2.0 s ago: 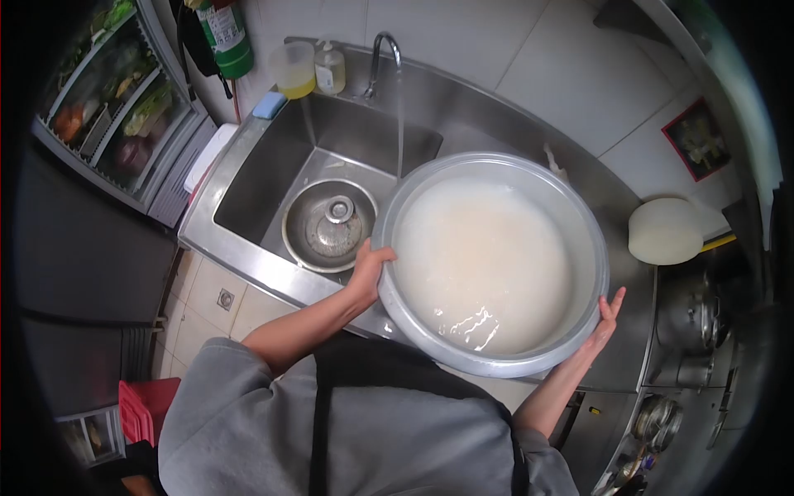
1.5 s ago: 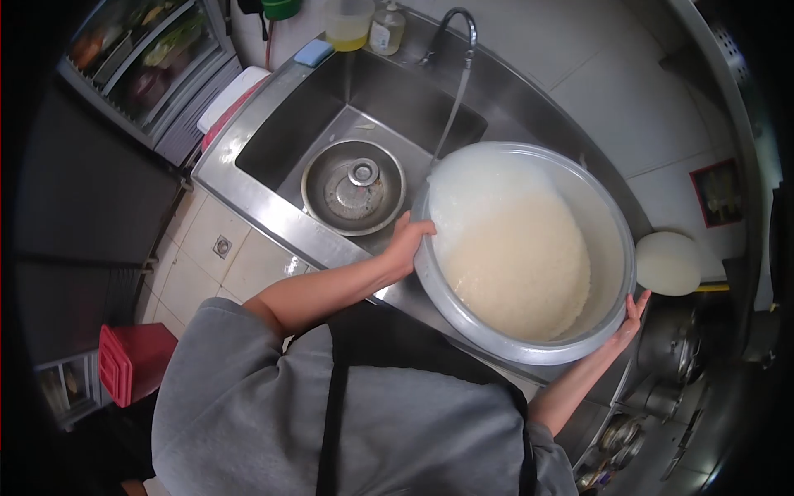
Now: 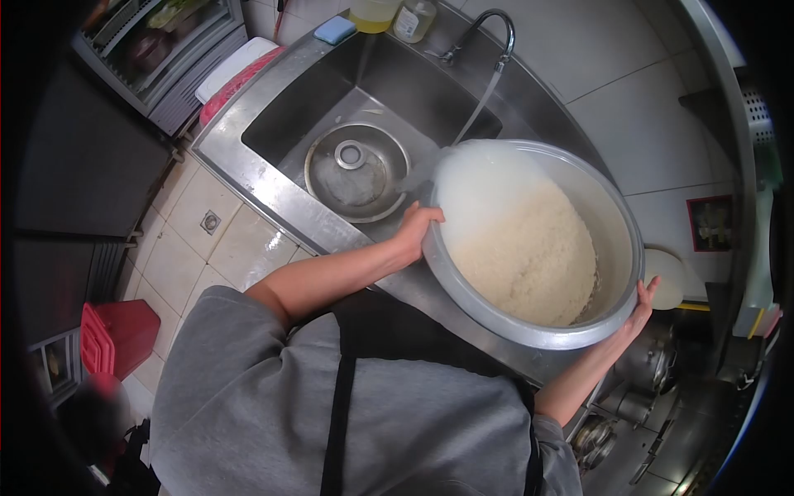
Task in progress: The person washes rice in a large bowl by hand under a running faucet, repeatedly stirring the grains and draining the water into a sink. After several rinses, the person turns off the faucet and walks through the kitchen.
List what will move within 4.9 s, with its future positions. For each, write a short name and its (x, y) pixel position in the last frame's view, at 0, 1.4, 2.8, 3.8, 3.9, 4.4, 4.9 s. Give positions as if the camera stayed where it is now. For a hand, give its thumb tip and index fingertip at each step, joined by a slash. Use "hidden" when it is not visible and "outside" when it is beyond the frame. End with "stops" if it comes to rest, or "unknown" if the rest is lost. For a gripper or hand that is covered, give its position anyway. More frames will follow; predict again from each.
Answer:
large metal bowl of rice: (533, 243) (534, 236) (518, 177) (517, 149) (519, 149) (515, 146) (524, 140)
left hand: (440, 215)/(431, 199) (435, 210)/(432, 199) (453, 120)/(454, 111) (465, 87)/(461, 83) (462, 83)/(459, 80) (462, 89)/(458, 84) (462, 123)/(449, 107)
right hand: (637, 281)/(655, 275) (644, 260)/(660, 251) (564, 243)/(571, 238) (562, 215)/(570, 216) (563, 216)/(571, 215) (573, 211)/(595, 213) (551, 138)/(553, 141)

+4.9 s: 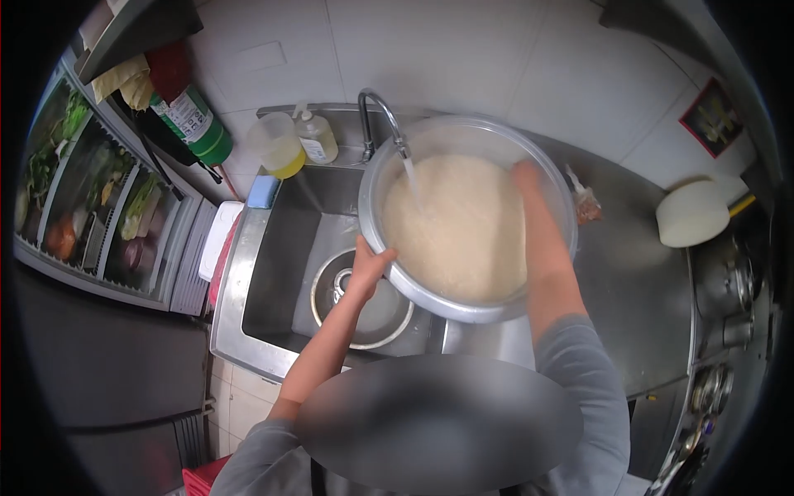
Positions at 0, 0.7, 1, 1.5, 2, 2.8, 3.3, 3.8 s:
left hand: (393, 249)/(377, 235) (389, 182)/(385, 174) (394, 215)/(382, 215) (388, 230)/(377, 210) (384, 188)/(372, 176) (375, 217)/(367, 201) (355, 170)/(379, 179) (360, 232)/(378, 228)
right hand: (510, 166)/(515, 166) (392, 176)/(395, 177) (396, 193)/(396, 191) (399, 172)/(401, 169) (454, 294)/(441, 286) (383, 168)/(380, 172) (381, 237)/(374, 220) (417, 195)/(417, 193)

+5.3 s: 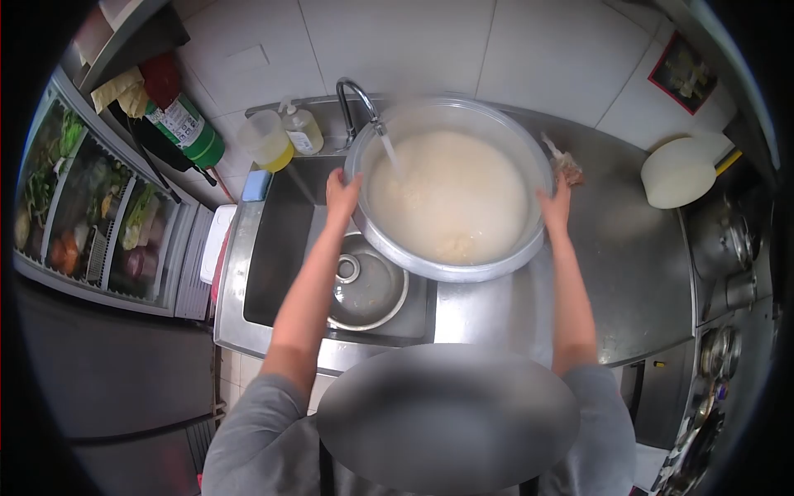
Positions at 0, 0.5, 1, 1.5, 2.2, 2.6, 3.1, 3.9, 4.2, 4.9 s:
left hand: (359, 172)/(338, 165) (361, 170)/(351, 167) (364, 193)/(347, 191) (366, 193)/(350, 190) (365, 193)/(348, 190) (364, 193)/(348, 191) (364, 194)/(349, 192) (358, 187)/(331, 166) (391, 156)/(390, 149) (369, 195)/(362, 185)
right hand: (540, 186)/(563, 168) (528, 228)/(555, 212) (493, 225)/(498, 202) (522, 210)/(523, 206) (510, 232)/(511, 231) (485, 228)/(484, 204) (437, 235)/(438, 234) (381, 148)/(378, 151) (397, 147)/(394, 149) (381, 143)/(382, 143)

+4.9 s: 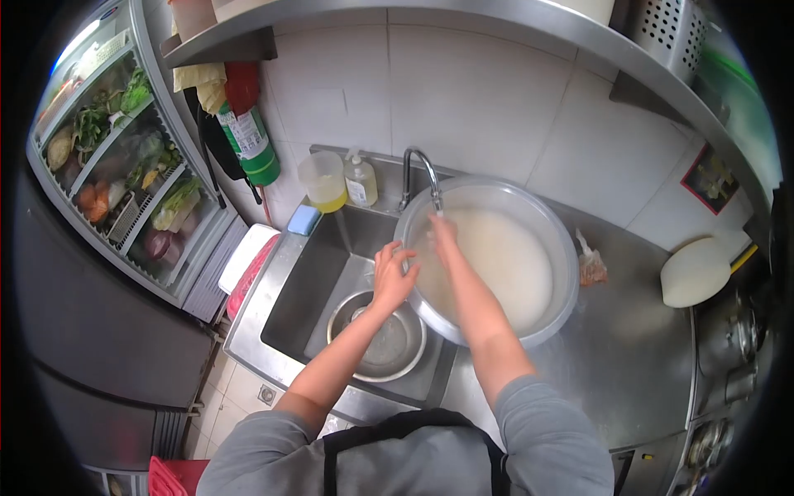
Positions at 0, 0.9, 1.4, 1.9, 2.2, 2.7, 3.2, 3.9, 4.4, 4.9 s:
left hand: (419, 264)/(415, 253) (425, 289)/(421, 264) (416, 268)/(414, 246) (451, 257)/(451, 240) (453, 223)/(456, 225) (414, 226)/(423, 216) (487, 329)/(483, 330) (451, 242)/(450, 234) (429, 215)/(433, 198) (437, 299)/(433, 291)
right hand: (432, 214)/(433, 215) (565, 278)/(579, 269) (560, 296)/(573, 292) (549, 303)/(565, 302) stops

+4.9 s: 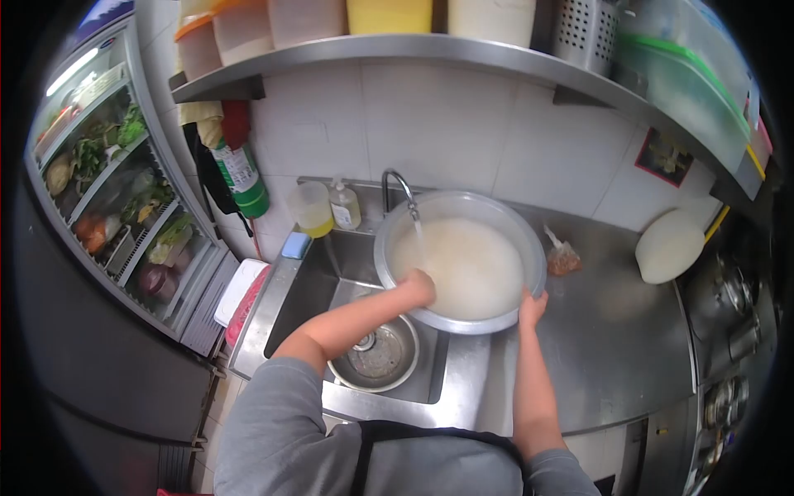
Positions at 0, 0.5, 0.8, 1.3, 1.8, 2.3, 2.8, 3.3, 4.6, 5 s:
left hand: (422, 295)/(418, 289) (426, 235)/(427, 238) (416, 230)/(419, 229) (396, 272)/(392, 258) (394, 270)/(399, 258) (393, 270)/(401, 256) (393, 268)/(393, 247) (393, 269)/(395, 248) unknown
right hand: (526, 285)/(542, 285) (526, 285)/(543, 285) (523, 286)/(543, 285) (433, 244)/(439, 230) (432, 219)/(427, 218) (429, 208)/(431, 208) (426, 306)/(427, 307) (508, 271)/(506, 264) (495, 291)/(493, 287) (470, 306)/(468, 305)

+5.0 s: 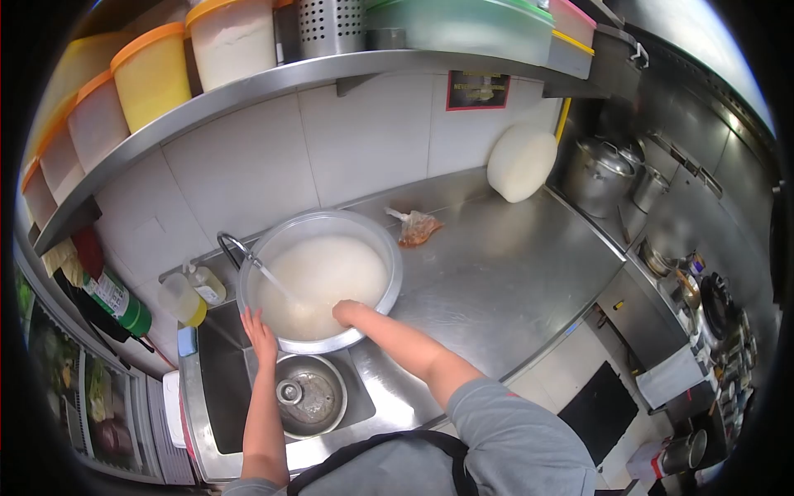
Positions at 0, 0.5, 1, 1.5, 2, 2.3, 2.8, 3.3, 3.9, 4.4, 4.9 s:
left hand: (261, 323)/(258, 307) (274, 286)/(274, 282) (284, 276)/(288, 276) (268, 315)/(267, 311) (265, 317)/(267, 312) (267, 315)/(263, 309) (288, 294)/(278, 278) (269, 313)/(262, 306) (268, 313)/(266, 308) (266, 312)/(265, 308) (260, 310)/(259, 306)
right hand: (346, 316)/(345, 315) (340, 318)/(341, 314) (320, 319)/(318, 319) (269, 284)/(268, 282) (274, 276)/(270, 269) (299, 262)/(299, 261) (386, 260)/(382, 249) (372, 244)/(363, 230) (381, 276)/(381, 273) (283, 289)/(285, 289) (265, 274)/(266, 275)

